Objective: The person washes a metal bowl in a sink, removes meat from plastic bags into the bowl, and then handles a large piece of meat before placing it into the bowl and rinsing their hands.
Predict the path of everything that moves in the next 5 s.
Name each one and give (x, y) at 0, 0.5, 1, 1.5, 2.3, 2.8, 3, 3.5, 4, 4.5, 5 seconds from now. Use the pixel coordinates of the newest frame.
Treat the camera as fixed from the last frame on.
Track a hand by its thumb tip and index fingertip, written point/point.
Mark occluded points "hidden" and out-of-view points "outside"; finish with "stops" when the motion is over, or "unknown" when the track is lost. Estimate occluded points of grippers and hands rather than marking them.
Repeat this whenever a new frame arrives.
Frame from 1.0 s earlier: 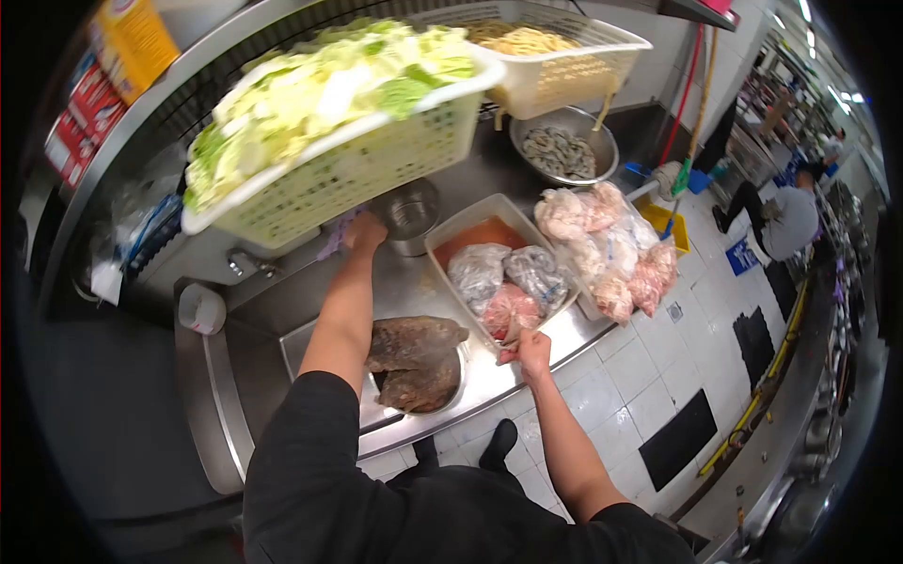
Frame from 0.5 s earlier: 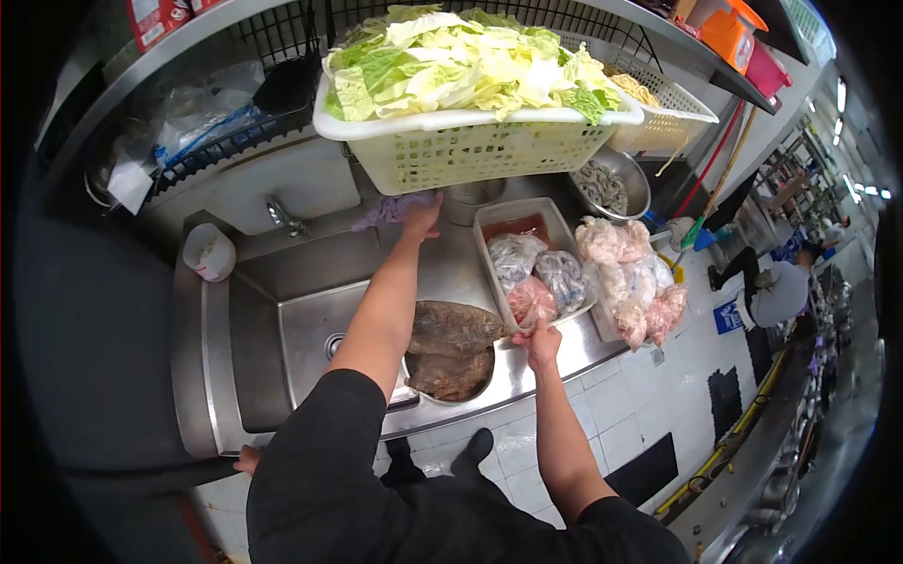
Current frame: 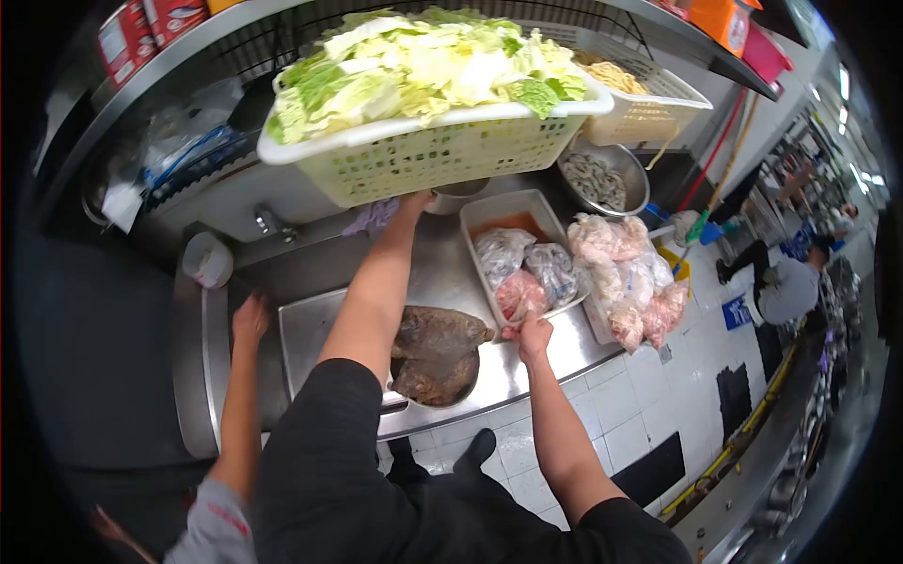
small empty steel bowl: (454, 195) (341, 264) (351, 342) stops
white tub of bagged meat: (523, 259) (502, 209) stops
large tapered brown meat piece: (440, 333) (440, 333) (440, 333) (440, 333) (483, 326) (476, 315) (472, 315) (474, 318) (479, 322) stops
smaller brown meat piece: (435, 378) (435, 378) (435, 378) (435, 378) (435, 378) (435, 378) (511, 356) (513, 348) (522, 349) (522, 343) (519, 356)
steel bowl for brown meat: (437, 375) (437, 375) (437, 375) (437, 375) (488, 363) (511, 356) (519, 358) stops
left hand: (430, 169)/(417, 166) (320, 272)/(324, 276) (344, 352)/(344, 352) (354, 324)/(353, 325) (498, 362)/(499, 302) (516, 335)/(487, 286) (510, 330)/(485, 291) (506, 332)/(487, 297) (507, 331)/(492, 304) stops
right hand: (527, 309)/(518, 321) (510, 259)/(502, 273) (524, 364)/(528, 363) (484, 364)/(492, 363) (527, 360)/(530, 370) (551, 356)/(559, 360) (530, 377)/(551, 357) (498, 400)/(523, 355) (528, 375)/(541, 344) (516, 378)/(528, 346) (535, 378)/(532, 346)

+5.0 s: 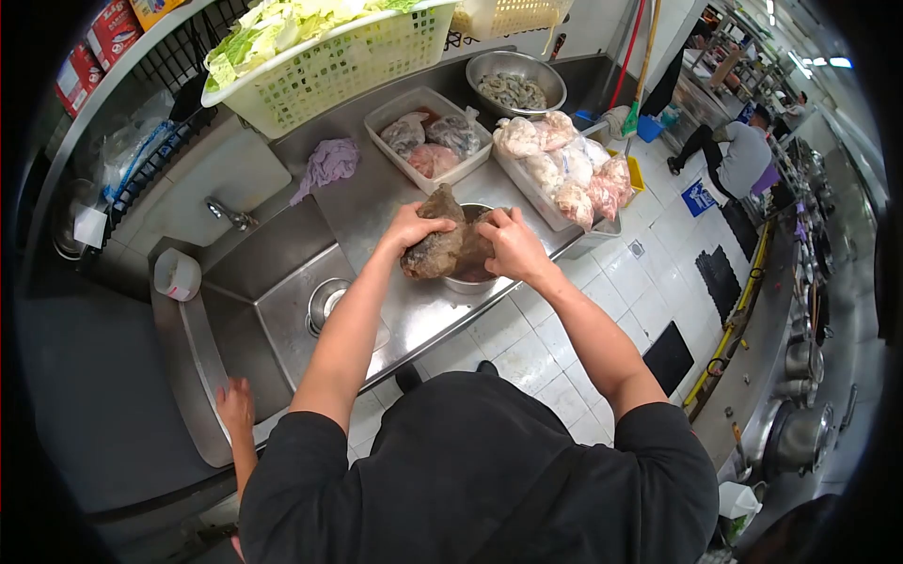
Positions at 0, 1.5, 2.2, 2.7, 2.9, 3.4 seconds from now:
large tapered brown meat piece: (436, 235) (449, 227) (449, 227) (450, 230) (444, 231) (456, 232)
smaller brown meat piece: (474, 250) (475, 266) (410, 263) (405, 257) (407, 255) (408, 248)
left hand: (453, 225)/(438, 213) (469, 257)/(460, 235) (415, 242)/(438, 222) (456, 250)/(409, 226) (448, 250)/(405, 224) (441, 248)/(412, 209)
right hand: (493, 261)/(480, 231) (524, 249)/(527, 243) (483, 282)/(489, 303) (463, 216)/(481, 190) (457, 224)/(470, 191) (473, 225)/(463, 189)

